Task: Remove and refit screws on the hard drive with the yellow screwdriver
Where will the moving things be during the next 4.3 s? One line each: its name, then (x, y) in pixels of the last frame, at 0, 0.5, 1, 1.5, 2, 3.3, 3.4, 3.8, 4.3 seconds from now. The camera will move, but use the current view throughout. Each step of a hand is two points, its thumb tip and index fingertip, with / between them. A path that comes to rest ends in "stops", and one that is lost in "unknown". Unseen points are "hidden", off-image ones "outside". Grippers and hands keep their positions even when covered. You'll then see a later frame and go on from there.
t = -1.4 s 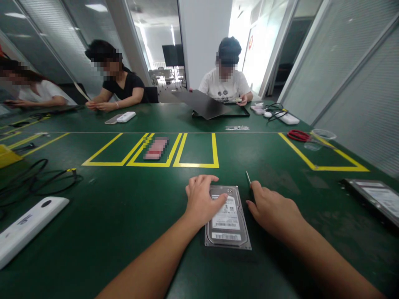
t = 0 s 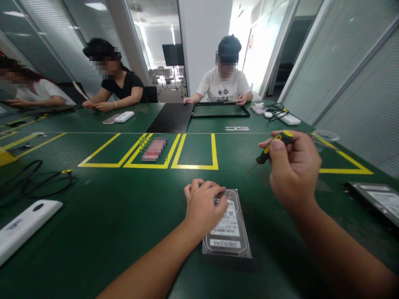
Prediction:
yellow and black screwdriver: (266, 154) (250, 166) (250, 168) (249, 167) (248, 168) (246, 170) stops
right hand: (272, 140)/(271, 136) (250, 161)/(258, 143) (246, 163)/(254, 147) (244, 164)/(253, 148) (243, 163)/(252, 149) (250, 159)/(252, 151) (250, 160)/(251, 154) (245, 160)/(252, 158) (247, 161)/(249, 156)

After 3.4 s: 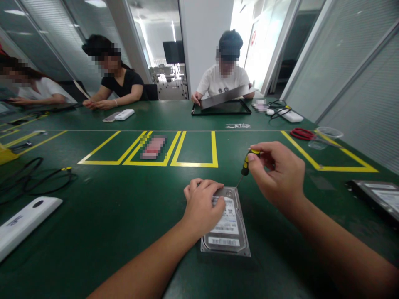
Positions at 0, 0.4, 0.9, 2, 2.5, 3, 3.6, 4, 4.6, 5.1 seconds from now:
left hand: (221, 197)/(224, 187) (223, 198)/(224, 187) (223, 198)/(225, 188) (246, 264)/(255, 239) (241, 262)/(252, 242) (240, 255)/(251, 237) (242, 257)/(252, 240) (243, 255)/(251, 240) (243, 257)/(252, 241) (246, 259)/(254, 240)

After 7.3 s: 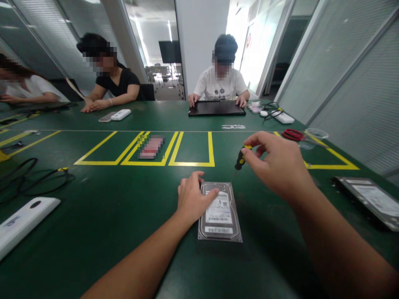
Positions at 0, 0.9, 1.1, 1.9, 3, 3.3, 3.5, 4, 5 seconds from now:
left hand: (215, 189)/(203, 175) (214, 190)/(203, 175) (215, 189)/(204, 175) (215, 190)/(211, 179) (216, 189)/(213, 182) stops

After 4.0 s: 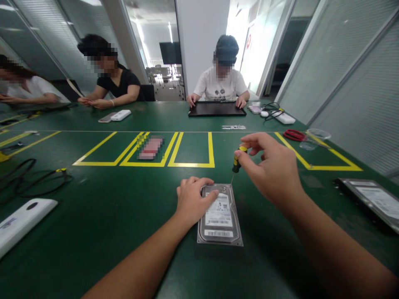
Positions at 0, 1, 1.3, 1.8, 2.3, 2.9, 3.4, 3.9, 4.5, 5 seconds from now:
right hand: (240, 152)/(241, 145) (239, 151)/(239, 149) (238, 151)/(240, 150) (240, 152)/(242, 150) (241, 152)/(241, 150) (241, 152)/(241, 151) (240, 152)/(240, 152) (240, 152)/(238, 150) stops

